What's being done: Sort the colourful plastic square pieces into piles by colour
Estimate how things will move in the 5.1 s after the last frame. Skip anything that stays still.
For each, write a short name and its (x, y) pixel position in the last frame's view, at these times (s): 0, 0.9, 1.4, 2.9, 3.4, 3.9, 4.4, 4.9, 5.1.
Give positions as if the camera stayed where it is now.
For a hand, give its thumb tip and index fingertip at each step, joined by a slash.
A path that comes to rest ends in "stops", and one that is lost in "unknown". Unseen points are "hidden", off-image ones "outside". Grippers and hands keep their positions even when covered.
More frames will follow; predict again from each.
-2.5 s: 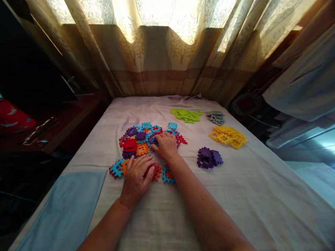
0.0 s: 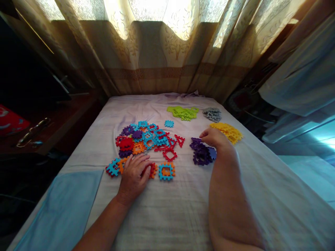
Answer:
solid purple square piece: (137, 135) (136, 135) (149, 131) (193, 147) (193, 147) (193, 147) hidden hidden hidden
solid purple square piece: (125, 153) (125, 153) (125, 153) (125, 153) (124, 152) (128, 151) (163, 141) (190, 152) (189, 152)
left hand: (148, 167)/(152, 163) (135, 162)/(141, 158) (136, 162)/(142, 159) (116, 155)/(118, 147) (115, 154)/(118, 146) (117, 154)/(120, 146) stops
right hand: (204, 141)/(199, 140) (137, 139)/(138, 132) (149, 134)/(150, 129) (133, 148)/(130, 146) (131, 153)/(130, 147) (133, 153)/(131, 148) (170, 139)/(167, 137) (195, 144)/(194, 146) (176, 143)/(174, 142)

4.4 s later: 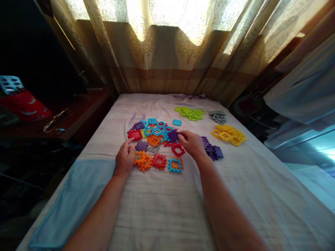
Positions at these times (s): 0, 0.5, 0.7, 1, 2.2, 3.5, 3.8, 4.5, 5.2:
solid purple square piece: (173, 137) (198, 148) (197, 148) (196, 149) (196, 149) (196, 149) (196, 149) (196, 149) hidden
solid purple square piece: (142, 146) (142, 146) (142, 146) (142, 146) (208, 146) (210, 146) (210, 146) (210, 146) hidden
small purple openwork piece: hidden hidden hidden hidden (136, 129) (136, 129) (134, 130) (133, 130) (201, 136)
left hand: (132, 146)/(133, 139) (133, 145)/(133, 139) (133, 145)/(133, 140) (133, 145)/(134, 140) (131, 144)/(130, 139) (136, 138)/(134, 135) (131, 134)/(129, 135) (136, 134)/(130, 131) (197, 138)/(196, 138)
right hand: (180, 135)/(177, 134) (203, 141)/(201, 144) (185, 139)/(183, 139) (146, 152)/(145, 142) (208, 151)/(209, 143) (202, 144)/(197, 138) (211, 139)/(207, 134) (219, 134)/(214, 130) (226, 132)/(221, 128)

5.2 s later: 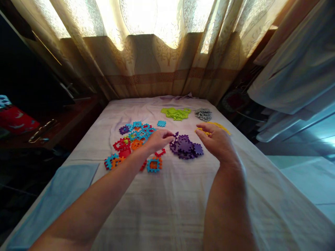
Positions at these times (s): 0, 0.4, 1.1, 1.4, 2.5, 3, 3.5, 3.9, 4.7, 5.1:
pile of purple pieces: (186, 148) (186, 148) (186, 148) (186, 148) (182, 146) (179, 141) (178, 129) (183, 131) stops
left hand: (173, 138)/(174, 138) (190, 144)/(190, 141) (127, 133)/(123, 128) (125, 130)/(121, 125) (168, 142)/(171, 140) (156, 144)/(158, 143) (155, 146)/(159, 143) (153, 143)/(155, 140) (129, 138)/(128, 134) (128, 157)/(125, 147)
right hand: (196, 131)/(194, 127) (197, 130)/(195, 126) (193, 131)/(191, 127) (192, 131)/(191, 128) (182, 147)/(190, 134) (175, 149)/(179, 136) (174, 133)/(179, 125) (156, 129)/(155, 123) (138, 137)/(139, 131) (151, 145)/(149, 141)

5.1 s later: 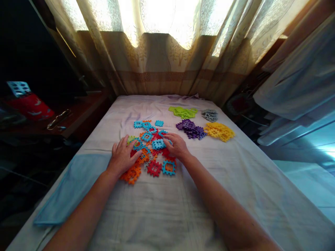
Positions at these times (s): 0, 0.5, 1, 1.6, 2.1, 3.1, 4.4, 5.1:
blue square frame piece: (169, 168) (168, 172) (190, 158) (193, 159) (197, 159) stops
small blue openwork piece: hidden hidden hidden (145, 151) (145, 151) (146, 151) (197, 154) (197, 156)
left hand: (139, 150)/(136, 141) (140, 172)/(136, 159) (141, 172)/(138, 163) (138, 172)/(136, 165) (137, 173)/(138, 165) (142, 177)/(143, 171) (123, 170)/(119, 159) (112, 162)/(114, 162)
right hand: (162, 140)/(160, 137) (169, 178)/(168, 166) (189, 162)/(191, 153) (182, 163)/(178, 156) (148, 154)/(150, 150) (149, 152)/(149, 148) (203, 154)/(202, 151) (202, 152)/(199, 148)

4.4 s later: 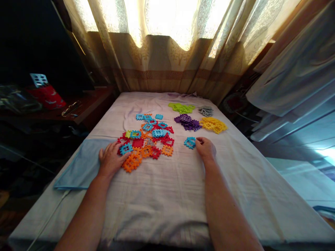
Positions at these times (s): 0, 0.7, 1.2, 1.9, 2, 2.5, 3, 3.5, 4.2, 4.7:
blue lattice square piece: (126, 149) (123, 146) (146, 152) (186, 139) (188, 140) (188, 142) (188, 142) hidden hidden hidden
blue square piece with round hole: (136, 135) (136, 135) (136, 135) (136, 135) (136, 135) (138, 133) (138, 130) (179, 141) (193, 141) hidden
blue lattice square piece: (158, 133) (158, 133) (158, 133) (158, 133) (158, 133) (158, 133) (158, 133) (158, 133) (161, 133) (168, 134)
left hand: (127, 152)/(123, 144) (118, 143)/(119, 145) (139, 150)/(140, 151) (144, 158)/(142, 144) (143, 154)/(142, 142) (137, 137)/(134, 130) (138, 131)/(138, 131) (175, 144)/(176, 142) (159, 137)/(158, 131) (166, 139)/(166, 128)
right hand: (196, 141)/(196, 140) (194, 138)/(192, 136) (154, 151)/(152, 146) (190, 136)/(189, 142) (193, 138)/(192, 144) (198, 137)/(197, 145) (200, 135)/(199, 143) (183, 134)/(179, 139) (203, 139)/(199, 139) (198, 136)/(196, 136)

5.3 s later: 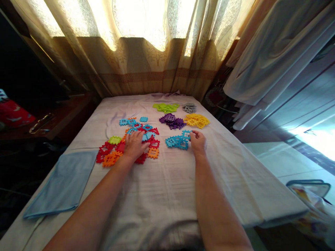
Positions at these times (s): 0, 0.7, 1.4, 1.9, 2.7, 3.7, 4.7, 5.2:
blue lattice square piece: (167, 139) (184, 141) hidden hidden hidden hidden hidden hidden
blue plastic square piece: (147, 136) (144, 136) (171, 139) (181, 140) hidden hidden hidden hidden
solid blue square piece: hidden (150, 135) (150, 135) (150, 135) (148, 135) (149, 137) (173, 133) (175, 138)
left hand: (148, 143)/(146, 133) (143, 140)/(140, 131) (165, 149)/(160, 134) (156, 154)/(158, 149) (138, 155)/(141, 154) (137, 154)/(140, 152) (137, 153)/(140, 151) (135, 152)/(139, 150)

